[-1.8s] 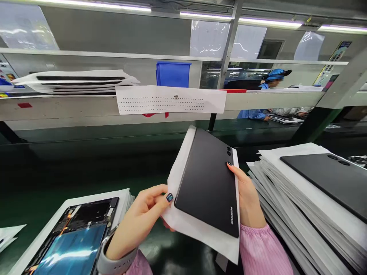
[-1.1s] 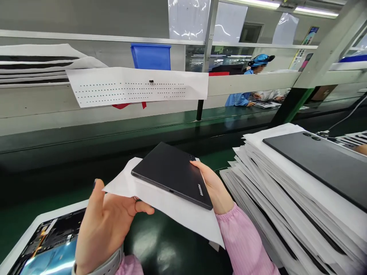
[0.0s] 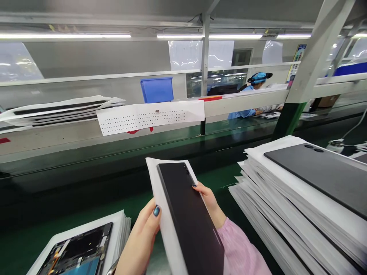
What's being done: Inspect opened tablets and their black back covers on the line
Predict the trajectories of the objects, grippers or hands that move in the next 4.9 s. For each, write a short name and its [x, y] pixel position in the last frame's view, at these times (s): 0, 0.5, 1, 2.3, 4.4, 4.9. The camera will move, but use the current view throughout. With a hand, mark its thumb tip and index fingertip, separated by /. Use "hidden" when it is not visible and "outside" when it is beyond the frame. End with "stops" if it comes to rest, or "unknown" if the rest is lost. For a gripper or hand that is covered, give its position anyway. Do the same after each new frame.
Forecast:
black tablet housing with blue inner film: [189, 218] [167, 195] [170, 219] [185, 217] [158, 209] [165, 198]
white protective foam sheet: [163, 218] [167, 184] [168, 173] [146, 204] [126, 239] [125, 217]
left hand: [159, 200]/[164, 196] [158, 197]/[148, 216] [154, 196]/[150, 198] [161, 200]/[160, 195] [126, 194]/[135, 189] [124, 195]/[141, 180]
right hand: [190, 187]/[184, 183] [192, 196]/[191, 201] unknown

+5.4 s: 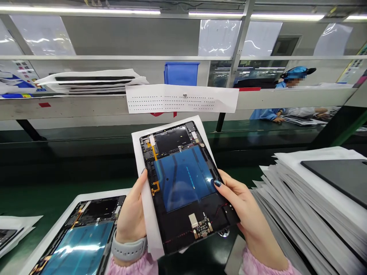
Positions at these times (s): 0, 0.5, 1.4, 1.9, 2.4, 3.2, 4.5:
black tablet housing with blue inner film: [185, 186] [186, 182] [210, 202] [212, 207] [210, 206] [200, 207] [178, 269]
white protective foam sheet: [147, 200] [145, 200] [152, 205] [150, 207] [149, 206] [151, 206] [157, 250]
small clear round tool: [224, 231] hidden hidden hidden hidden hidden [219, 225]
left hand: [153, 173]/[171, 167] [155, 171]/[176, 169] [165, 186]/[177, 184] [158, 197]/[157, 184] [159, 193]/[154, 191] [153, 181]/[157, 180] [162, 241]/[163, 222]
right hand: [213, 180]/[217, 197] [216, 183]/[222, 187] [238, 194]/[230, 175] [246, 204]/[235, 184] unknown

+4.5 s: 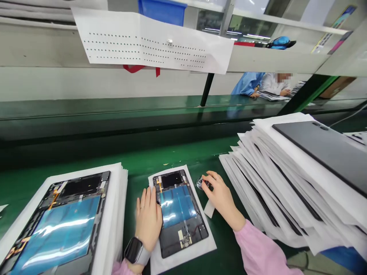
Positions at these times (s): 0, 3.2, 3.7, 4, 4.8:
black tablet housing with blue inner film: [327, 151] hidden [207, 173] [216, 164] [169, 177]
white protective foam sheet: [301, 159] hidden [235, 230] [214, 228] [116, 207]
small clear round tool: [202, 183] [204, 192] hidden hidden hidden
left hand: [153, 203]/[153, 189] [233, 206]/[256, 239] [202, 211]/[208, 236] [169, 195]/[210, 208] [129, 173]/[135, 165]

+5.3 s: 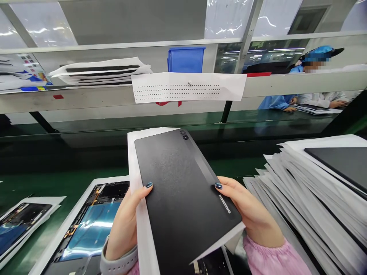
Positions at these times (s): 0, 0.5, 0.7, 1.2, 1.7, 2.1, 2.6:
black tablet housing with blue inner film: [181, 195] [183, 187] [184, 187] [185, 184] [191, 184] [190, 188] [194, 196]
white protective foam sheet: [142, 214] [186, 246] [186, 245] [187, 228] [194, 224] [173, 195] [181, 188]
left hand: [152, 183]/[155, 171] [151, 174]/[159, 171] [158, 177]/[159, 169] [159, 177]/[168, 173] [168, 179]/[176, 176] [171, 178]/[180, 173] [188, 190]/[189, 173]
right hand: [211, 184]/[204, 187] [209, 181]/[199, 179] [209, 182]/[200, 184] [218, 162]/[209, 166] [212, 169]/[211, 171] [197, 181]/[196, 178] [194, 185]/[195, 185]

